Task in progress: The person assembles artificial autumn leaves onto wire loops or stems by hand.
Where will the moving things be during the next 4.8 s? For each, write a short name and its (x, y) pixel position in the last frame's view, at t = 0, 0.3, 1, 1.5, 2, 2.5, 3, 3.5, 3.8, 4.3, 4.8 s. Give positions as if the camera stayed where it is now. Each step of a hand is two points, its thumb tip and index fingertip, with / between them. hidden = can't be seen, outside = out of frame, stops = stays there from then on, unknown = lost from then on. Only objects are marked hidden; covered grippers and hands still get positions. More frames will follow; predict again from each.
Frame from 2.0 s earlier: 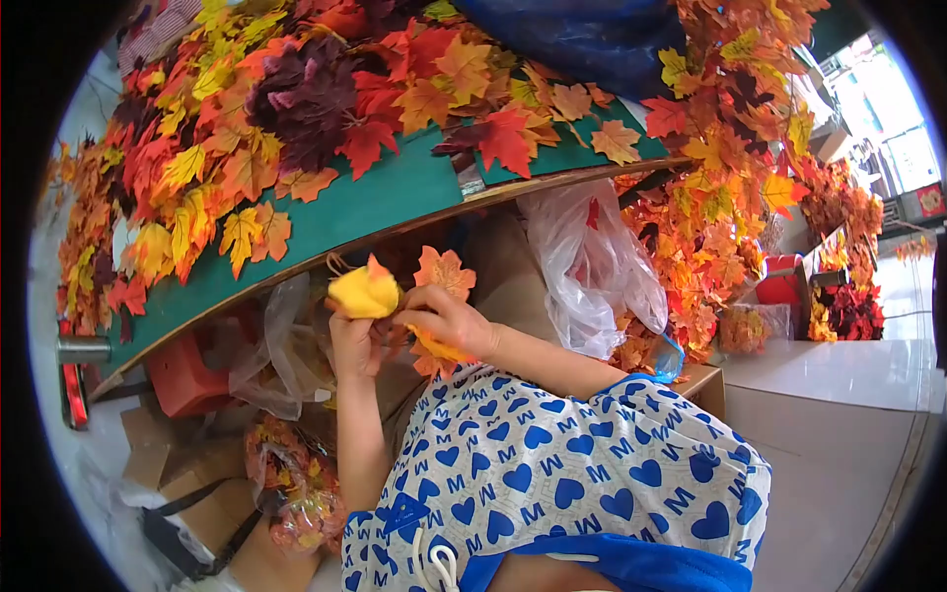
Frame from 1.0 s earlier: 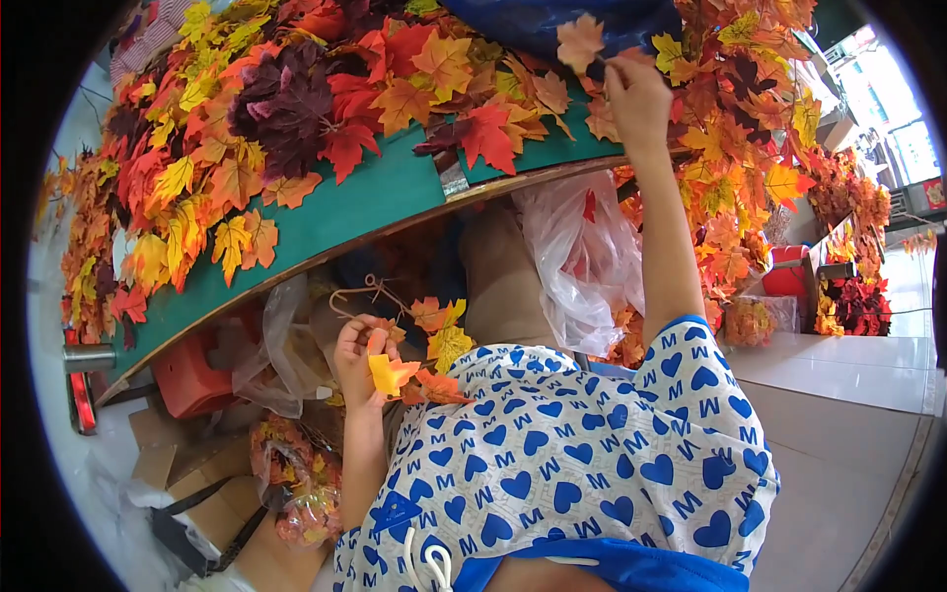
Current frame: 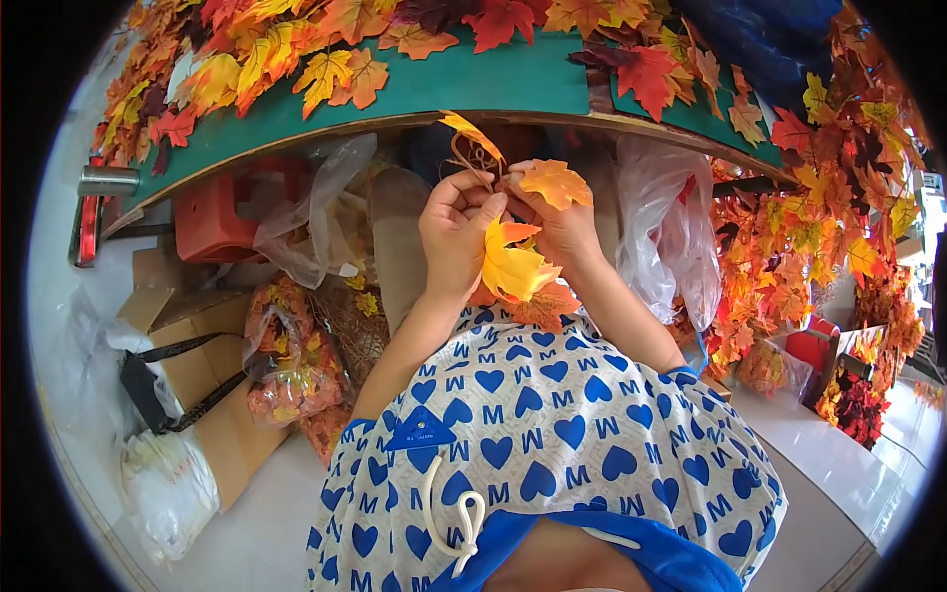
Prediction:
left hand: (502, 199)/(490, 178) (502, 198)/(490, 177) (504, 198)/(493, 176) (503, 197)/(494, 173) (506, 195)/(498, 172) (510, 194)/(502, 169) (509, 192)/(503, 170) (515, 195)/(506, 172) (518, 196)/(510, 172) (513, 195)/(507, 169) (492, 192)/(487, 180)
right hand: (519, 180)/(516, 170) (516, 182)/(515, 169) (520, 178)/(519, 168) (518, 178)/(517, 169) (523, 177)/(518, 166) (524, 173)/(515, 170) (525, 178)/(519, 171) (532, 183)/(524, 176) (539, 182)/(529, 176) (532, 188)/(529, 178) (555, 177)/(545, 153)

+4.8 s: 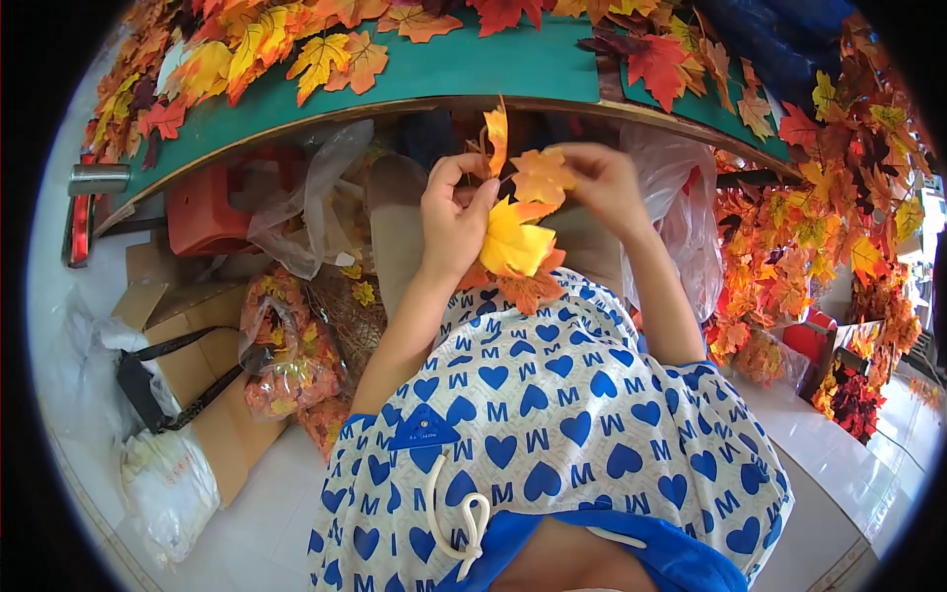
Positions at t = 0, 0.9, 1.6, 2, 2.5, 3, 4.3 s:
brown wire stem with autumn leaves: (515, 222) (495, 221) (480, 207) (493, 219) (483, 218) (494, 225) (493, 217)
orange veined maple leaf: (419, 22) (419, 22) (394, 24) (376, 24) (529, 115) (534, 134) (534, 139)
pale orange maple leaf: (363, 62) (363, 62) (363, 62) (385, 93) (419, 142) (443, 125) (459, 111)
left hand: (495, 181)/(490, 169) (459, 196)/(460, 196) (438, 209)/(436, 203) (424, 196)/(420, 188) (467, 173)/(455, 161) (481, 175)/(471, 161) (486, 172)/(473, 159)
right hand: (560, 166)/(549, 141) (509, 185)/(501, 170) (431, 66)/(399, 48) (412, 9)/outside (484, 135)/(484, 124) (498, 144)/(496, 149) (498, 150)/(491, 152)

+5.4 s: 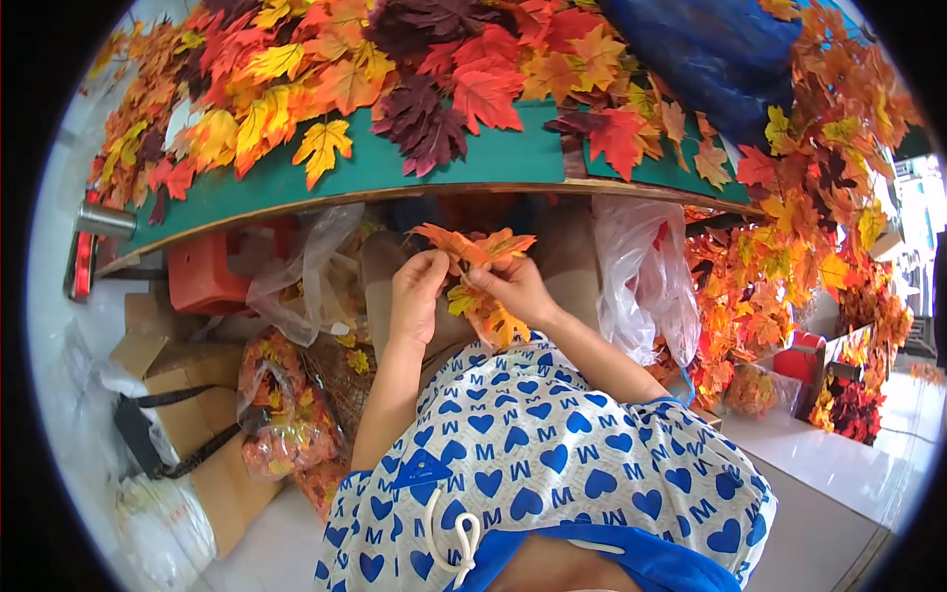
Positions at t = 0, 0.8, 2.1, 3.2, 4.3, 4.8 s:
brown wire stem with autumn leaves: (481, 284) (469, 266) (467, 254) (474, 285) (475, 284) (477, 274)
red maple leaf: hidden hidden hidden (450, 184) (456, 198) (465, 201)
left hand: (448, 258)/(451, 251) (454, 258)/(447, 242) (453, 239)/(439, 223) (476, 251)/(461, 230) (478, 252)/(463, 231) (475, 251)/(467, 238)
right hand: (474, 270)/(468, 272) (469, 63)/(464, 55) outside (490, 233)/(488, 220) (492, 246)/(493, 239) (491, 241)/(485, 241)

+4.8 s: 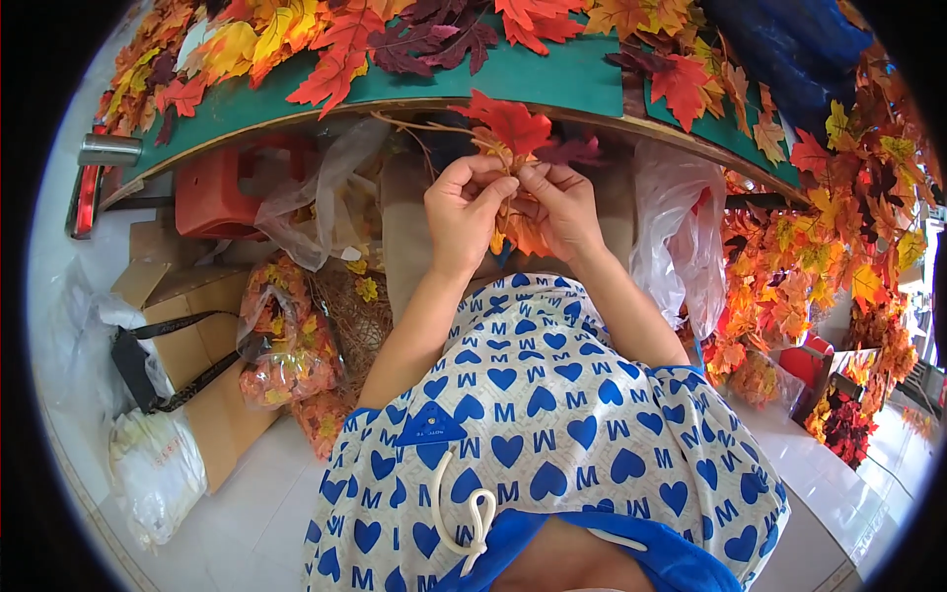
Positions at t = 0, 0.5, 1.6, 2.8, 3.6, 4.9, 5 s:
brown wire stem with autumn leaves: (511, 204) (510, 200) (492, 202) (465, 223) (499, 236) (521, 236) (518, 244)
red maple leaf: (506, 123) (453, 155) (471, 169) (447, 269) hidden hidden hidden
dark purple leaf: (570, 149) (553, 176) (476, 263) (413, 284) (456, 290) (510, 287) (512, 289)
yellow-green maple leaf: hidden hidden hidden hidden hidden (469, 131) (452, 154)
yellow-green maple leaf: hidden hidden hidden hidden hidden (588, 96) (548, 113)
left hand: (511, 179)/(504, 163) (475, 167)/(485, 176) (478, 186)/(468, 159) (422, 212)/(423, 210) (469, 217)/(471, 218) (504, 202)/(500, 192) (509, 200)/(504, 190)
right hand: (530, 170)/(523, 169) (511, 197)/(511, 190) (509, 237)/(492, 214) (466, 107)/(437, 83) (720, 44)/(718, 38) (566, 142)/(564, 141) (531, 171)/(521, 170)

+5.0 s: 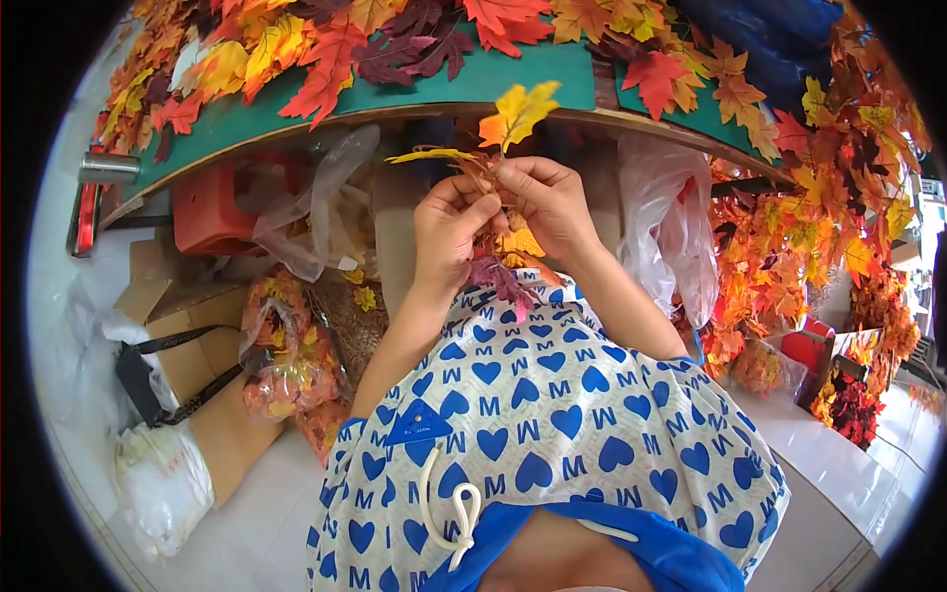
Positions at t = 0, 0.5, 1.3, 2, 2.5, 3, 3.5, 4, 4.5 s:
dark purple leaf: (500, 281) (508, 280) (514, 286) (513, 293) (519, 291) (505, 289) stops
yellow-green maple leaf: (435, 155) (436, 143) (470, 136) (481, 152) (492, 134) (507, 150) (521, 128) (535, 132) (528, 143)
yellow-green maple leaf: (524, 110) (530, 124) (563, 153) (586, 167) (570, 184) (572, 195) (580, 194) (580, 200) (585, 193)
left hand: (492, 195)/(487, 186) (497, 195)/(482, 178) (507, 199)/(495, 177) (511, 208)/(502, 189) (516, 207)/(504, 185) (512, 206)/(505, 177) (519, 207)/(513, 175) stops
right hand: (511, 166)/(502, 166) (510, 171)/(491, 171) (520, 186)/(513, 186) (528, 188)/(525, 185) (528, 190)/(525, 192) (525, 196)/(515, 193) (538, 190)/(531, 184) (542, 189)/(529, 188) (537, 196)/(533, 188)

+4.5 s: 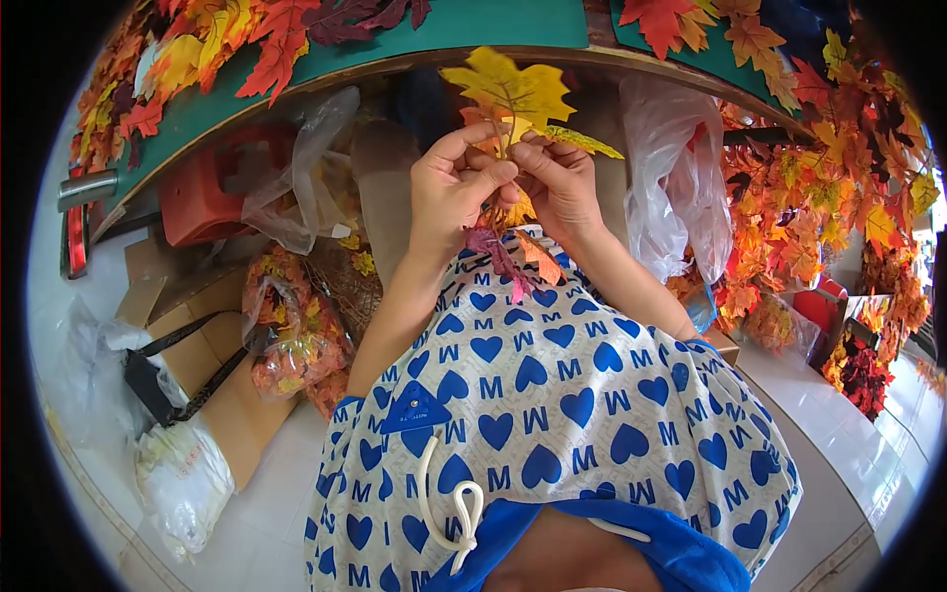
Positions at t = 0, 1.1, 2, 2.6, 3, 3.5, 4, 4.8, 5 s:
brown wire stem with autumn leaves: (506, 204) (514, 181) (484, 165) (480, 200) (476, 188) (467, 190) stops
yellow-green maple leaf: (511, 89) (511, 118) hidden hidden hidden hidden hidden hidden hidden
yellow-green maple leaf: (582, 142) (567, 147) (531, 136) (477, 236) (499, 233) stops
left hand: (510, 165)/(502, 127) (507, 171)/(508, 136) (477, 141)/(471, 128) (470, 184)/(475, 181) (434, 153)/(443, 145) (432, 166)/(441, 163) (439, 171)/(445, 167) (445, 175)/(453, 165) (452, 174)/(457, 155)
right hand: (525, 148)/(521, 139) (525, 173)/(524, 153) (489, 166)/(492, 146) (711, 9)/outside outside (366, 3)/outside outside outside outside

